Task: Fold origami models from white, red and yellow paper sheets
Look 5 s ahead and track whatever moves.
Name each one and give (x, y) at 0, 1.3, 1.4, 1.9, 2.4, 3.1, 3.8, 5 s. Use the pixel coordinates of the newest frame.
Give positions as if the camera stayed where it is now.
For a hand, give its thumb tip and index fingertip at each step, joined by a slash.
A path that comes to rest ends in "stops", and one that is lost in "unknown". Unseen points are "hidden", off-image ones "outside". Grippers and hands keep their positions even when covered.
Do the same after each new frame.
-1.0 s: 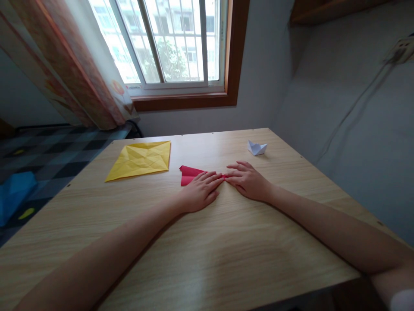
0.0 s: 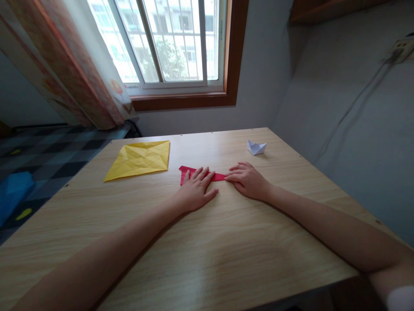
left hand: (218, 190)/(214, 174) (197, 177)/(199, 166) (197, 179)/(202, 167) (215, 187)/(220, 178) (215, 188)/(221, 180) (215, 188)/(220, 180) (215, 189)/(222, 182) (216, 190)/(221, 187)

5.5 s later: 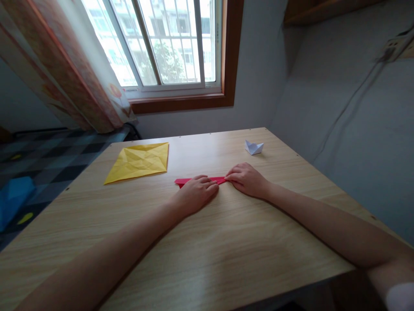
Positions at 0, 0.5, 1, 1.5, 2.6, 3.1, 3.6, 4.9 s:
left hand: (218, 193)/(219, 192) (227, 203)/(223, 189) (230, 215)/(223, 186) (229, 213)/(224, 186) stops

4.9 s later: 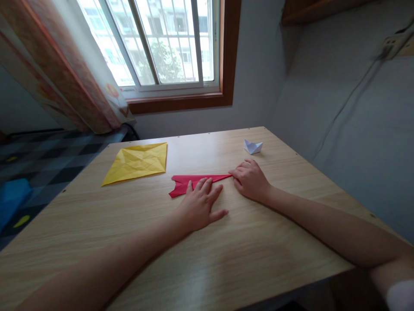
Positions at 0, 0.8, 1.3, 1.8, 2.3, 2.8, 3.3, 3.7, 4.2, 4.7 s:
left hand: (227, 212)/(221, 187) (227, 212)/(222, 187) (227, 212)/(222, 186) (227, 211)/(222, 186) (227, 212)/(222, 187) (227, 211)/(223, 186) (221, 201)/(214, 179) (216, 194)/(208, 177) (216, 195)/(217, 180) (217, 196)/(221, 184)
right hand: (234, 179)/(230, 177) (235, 178)/(236, 181) (232, 181)/(225, 179) (231, 182)/(224, 182) (227, 188)/(220, 179) (227, 188)/(220, 179) (227, 188)/(221, 179) (228, 187)/(222, 179) (230, 180)/(226, 175) (233, 178)/(229, 179)

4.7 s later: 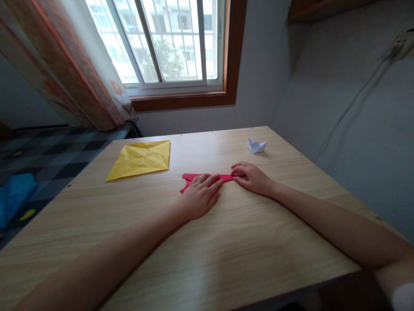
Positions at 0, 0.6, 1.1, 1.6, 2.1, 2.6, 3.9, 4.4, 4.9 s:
left hand: (220, 194)/(225, 183) (218, 191)/(216, 176) (214, 182)/(214, 177) (218, 188)/(214, 180) (217, 188)/(214, 179) (218, 187)/(213, 183) (216, 188)/(217, 178) (217, 188)/(216, 184) (215, 191)/(213, 190)
right hand: (236, 177)/(232, 178) (236, 182)/(234, 181) (235, 183)/(236, 184) (234, 182)/(229, 179) (233, 182)/(228, 181) (232, 183)/(231, 181) (236, 178)/(236, 182) (234, 181)/(235, 184) (231, 185)/(231, 186)

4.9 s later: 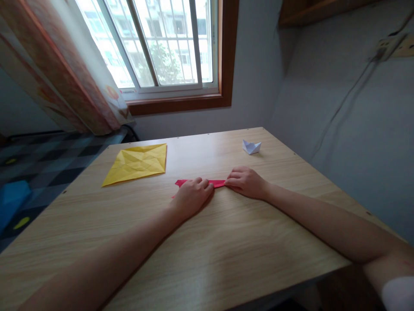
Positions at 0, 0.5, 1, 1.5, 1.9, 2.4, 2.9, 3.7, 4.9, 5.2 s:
left hand: (211, 193)/(209, 192) (211, 186)/(207, 189) (209, 183)/(210, 184) (209, 184)/(210, 181) (210, 183)/(213, 180) (207, 184)/(214, 178) (213, 188)/(218, 182) stops
right hand: (227, 186)/(227, 188) (228, 182)/(227, 184) (230, 179)/(230, 181) (231, 178)/(230, 181) (230, 178)/(230, 181) (232, 178)/(229, 181) (231, 177)/(227, 179) (233, 173)/(228, 176) (238, 176)/(227, 171) (240, 177)/(227, 171)

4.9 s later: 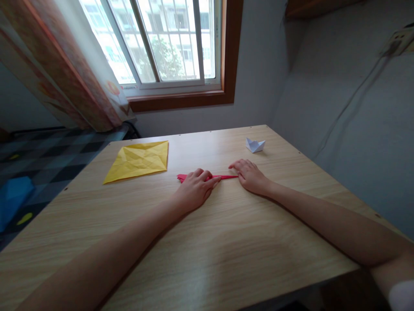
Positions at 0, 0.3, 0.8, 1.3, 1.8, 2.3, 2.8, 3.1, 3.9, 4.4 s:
left hand: (216, 186)/(222, 179) (215, 186)/(222, 179) (215, 186)/(222, 179) (215, 186)/(221, 179) (215, 187)/(222, 178) (215, 189)/(220, 181) (216, 188)/(219, 183) (214, 188)/(219, 182) (199, 188)/(197, 182) (202, 190)/(206, 177)
right hand: (241, 174)/(229, 169) (243, 176)/(229, 169) (244, 170)/(234, 167) (241, 171)/(231, 168) (232, 181)/(224, 183) stops

